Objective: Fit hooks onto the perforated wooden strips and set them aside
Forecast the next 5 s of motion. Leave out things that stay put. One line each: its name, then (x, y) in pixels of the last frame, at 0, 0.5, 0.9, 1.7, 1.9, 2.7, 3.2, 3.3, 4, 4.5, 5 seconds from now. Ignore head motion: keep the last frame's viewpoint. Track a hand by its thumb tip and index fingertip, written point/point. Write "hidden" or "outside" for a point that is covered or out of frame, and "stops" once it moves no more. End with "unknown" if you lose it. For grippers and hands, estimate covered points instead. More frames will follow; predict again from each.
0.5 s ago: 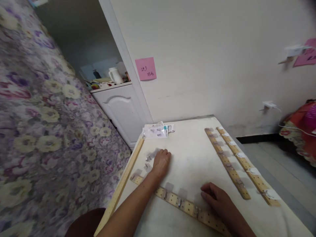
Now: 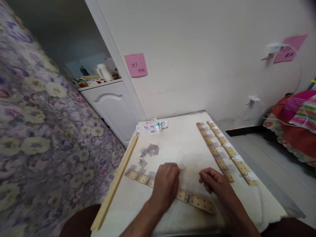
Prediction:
clear adhesive hook: (181, 167) (195, 192) (196, 192) (206, 203) (207, 203) (207, 204) stops
left hand: (175, 173)/(179, 175) (191, 203)/(194, 202) (190, 200)/(196, 199) (198, 232)/(205, 233) (194, 229)/(203, 221) (198, 229)/(206, 211) (200, 227)/(207, 211) (200, 227)/(207, 211) (202, 223)/(206, 209) (201, 225)/(206, 211) (200, 216)/(205, 213)
right hand: (202, 173)/(202, 179) (196, 180)/(194, 184) (194, 180)/(190, 182) (207, 192)/(209, 196) (207, 193)/(210, 196) (208, 192)/(210, 196) (209, 192)/(209, 195) (209, 193)/(208, 194) (207, 201)/(206, 193) stops

